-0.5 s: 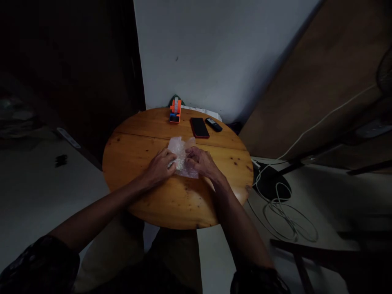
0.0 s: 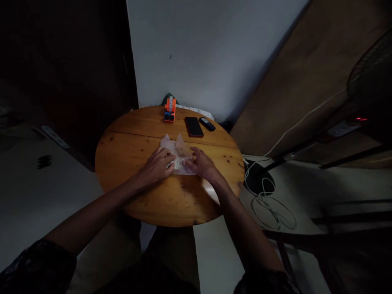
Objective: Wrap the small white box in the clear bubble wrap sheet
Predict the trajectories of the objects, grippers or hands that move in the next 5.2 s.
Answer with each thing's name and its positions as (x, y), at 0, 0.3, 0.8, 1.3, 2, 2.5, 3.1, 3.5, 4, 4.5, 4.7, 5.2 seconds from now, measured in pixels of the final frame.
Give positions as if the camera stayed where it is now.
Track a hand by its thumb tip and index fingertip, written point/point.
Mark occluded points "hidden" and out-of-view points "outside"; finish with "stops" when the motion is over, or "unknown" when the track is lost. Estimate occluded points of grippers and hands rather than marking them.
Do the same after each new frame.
clear bubble wrap sheet: (178, 157) (178, 157) (172, 154) (171, 153) (173, 154) (174, 157) (174, 158) (174, 157) (173, 154) (172, 154) (171, 157) (170, 167)
small white box with red logo: (178, 164) (179, 165) hidden hidden (174, 163) (174, 164) hidden hidden hidden hidden hidden (167, 167)
left hand: (172, 163)/(176, 161) (173, 164)/(179, 162) (174, 165)/(180, 149) (170, 165)/(174, 149) (172, 165)/(175, 149) (172, 166)/(174, 147) (173, 166)/(179, 158) (173, 166)/(179, 159) (174, 165)/(178, 159) (172, 164)/(173, 161) (171, 164)/(165, 164) (165, 169)/(163, 154)
right hand: (184, 161)/(189, 149) (186, 162)/(189, 149) (174, 157)/(176, 149) (174, 168)/(172, 151) (188, 148)/(185, 139) (179, 141)/(175, 132) (177, 143)/(180, 135) (173, 145)/(172, 139) (173, 140)/(171, 135) (170, 140)/(169, 133) (170, 149)/(168, 137) (174, 172)/(173, 155)

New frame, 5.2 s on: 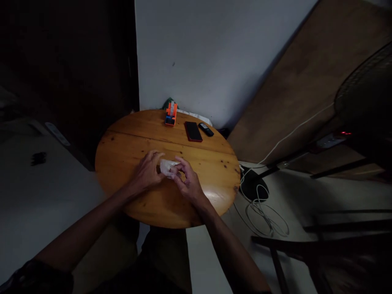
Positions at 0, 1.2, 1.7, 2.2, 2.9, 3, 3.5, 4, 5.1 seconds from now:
clear bubble wrap sheet: (170, 169) (170, 168) (169, 157) (170, 158) (170, 157) (169, 157) (169, 158) (169, 158) (165, 157)
small white box with red logo: (167, 168) (168, 168) (168, 162) (169, 164) (169, 162) (169, 161) (169, 158) (168, 158) (165, 156)
left hand: (165, 171)/(164, 156) (165, 170)/(173, 162) (166, 156)/(167, 155) (168, 159)/(168, 145) (169, 156)/(169, 143) (169, 156)/(169, 143) (169, 151)/(167, 142) (169, 152)/(167, 141) (165, 149)/(165, 146)
right hand: (173, 174)/(174, 157) (176, 171)/(170, 159) (168, 163)/(172, 141) (171, 157)/(173, 141) (173, 144)/(176, 139) (172, 145)/(175, 139) (172, 152)/(170, 143) (172, 153)/(169, 146) (168, 157)/(162, 159)

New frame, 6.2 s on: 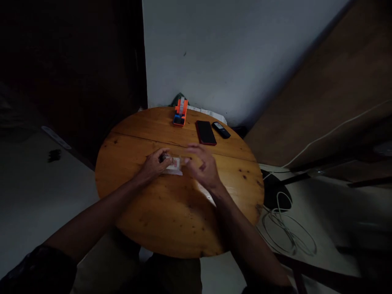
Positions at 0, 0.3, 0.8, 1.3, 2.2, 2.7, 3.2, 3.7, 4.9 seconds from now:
clear bubble wrap sheet: (174, 165) (172, 165) (170, 166) (171, 166) (177, 170) (173, 178) (169, 176) (171, 172) (180, 162)
small white box with red logo: (174, 164) (171, 164) (172, 164) (171, 164) (175, 177) (165, 187) (165, 187) (164, 183) (170, 173)
left hand: (172, 158)/(171, 151) (173, 159)/(172, 149) (157, 148)/(155, 141) (168, 159)/(164, 145) (176, 178)/(178, 150) (174, 165)/(173, 161) (173, 161)/(167, 162) (171, 157)/(165, 159) (161, 160)/(160, 161)
right hand: (189, 158)/(187, 148) (176, 168)/(170, 165) (191, 153)/(191, 150) (176, 166)/(175, 156) (190, 151)/(190, 153) (196, 149)/(196, 152) (176, 165)/(181, 169) (183, 161)/(186, 164) (198, 154)/(197, 151)

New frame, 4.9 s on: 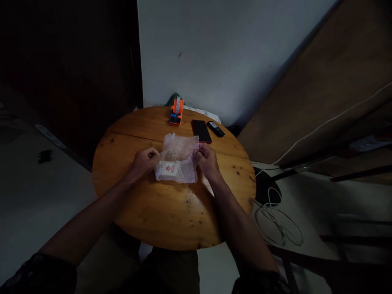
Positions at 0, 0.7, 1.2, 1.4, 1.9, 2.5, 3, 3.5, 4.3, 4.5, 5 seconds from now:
clear bubble wrap sheet: (178, 159) (176, 158) (173, 165) (173, 165) (170, 169) (170, 169) (171, 170) (173, 170) (171, 168) stops
small white box with red logo: (168, 170) (173, 165) (173, 168) (173, 167) (172, 167) (197, 156) (217, 166) stops
left hand: (159, 158)/(158, 159) (164, 158)/(164, 146) (156, 157)/(157, 154) (157, 157)/(158, 153) (158, 169)/(163, 162) (171, 190)/(177, 160) (172, 192)/(177, 165) (172, 193)/(177, 164) (163, 163)/(159, 153) (161, 162)/(158, 153) (176, 189)/(177, 169)
right hand: (194, 151)/(193, 148) (189, 149)/(184, 148) (182, 179)/(182, 184) (182, 171)/(184, 173) (174, 177)/(171, 156) (198, 163)/(196, 147) (214, 170)/(216, 156) (183, 159)/(184, 153) stops

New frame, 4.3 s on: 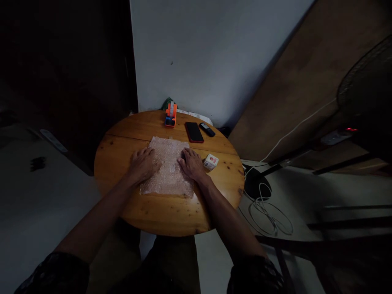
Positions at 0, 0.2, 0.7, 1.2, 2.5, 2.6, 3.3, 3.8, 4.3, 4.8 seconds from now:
clear bubble wrap sheet: (168, 167) (167, 165) (167, 165) (166, 165) (161, 164) (162, 165) (162, 163) (164, 164) (164, 164) (168, 164)
small white box with red logo: (211, 162) (211, 162) (211, 162) (209, 162) (154, 153) (168, 151) (169, 162) stops
left hand: (161, 161)/(156, 153) (159, 161)/(156, 153) (174, 185)/(174, 166) (175, 186)/(175, 167) (172, 186)/(177, 170) (174, 187)/(179, 167) (161, 176)/(163, 155) (162, 176)/(164, 155) (161, 174)/(164, 154) (151, 192)/(161, 185)
right hand: (179, 158)/(181, 151) (182, 156)/(181, 151) (181, 157)/(180, 153) (208, 166)/(211, 152) (156, 153)/(156, 146) (170, 152)/(170, 145) (172, 167)/(172, 152) (173, 171)/(172, 161) (173, 171)/(172, 158) (176, 169)/(174, 155)

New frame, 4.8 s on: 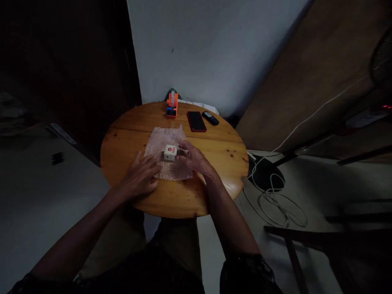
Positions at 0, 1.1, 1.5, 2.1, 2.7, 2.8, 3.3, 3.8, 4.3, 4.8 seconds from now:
clear bubble wrap sheet: (168, 154) (172, 144) (172, 144) (171, 146) (169, 147) (169, 147) (166, 145) stops
left hand: (153, 179)/(162, 173) (165, 147)/(165, 143) (169, 147)/(165, 148) (166, 147)/(164, 150) (168, 147)/(166, 146) (168, 147)/(166, 146) (167, 147)/(167, 146) (167, 146)/(166, 144) (152, 150)/(151, 146) (149, 153)/(145, 155)
right hand: (177, 158)/(174, 145) (175, 151)/(177, 149) stops

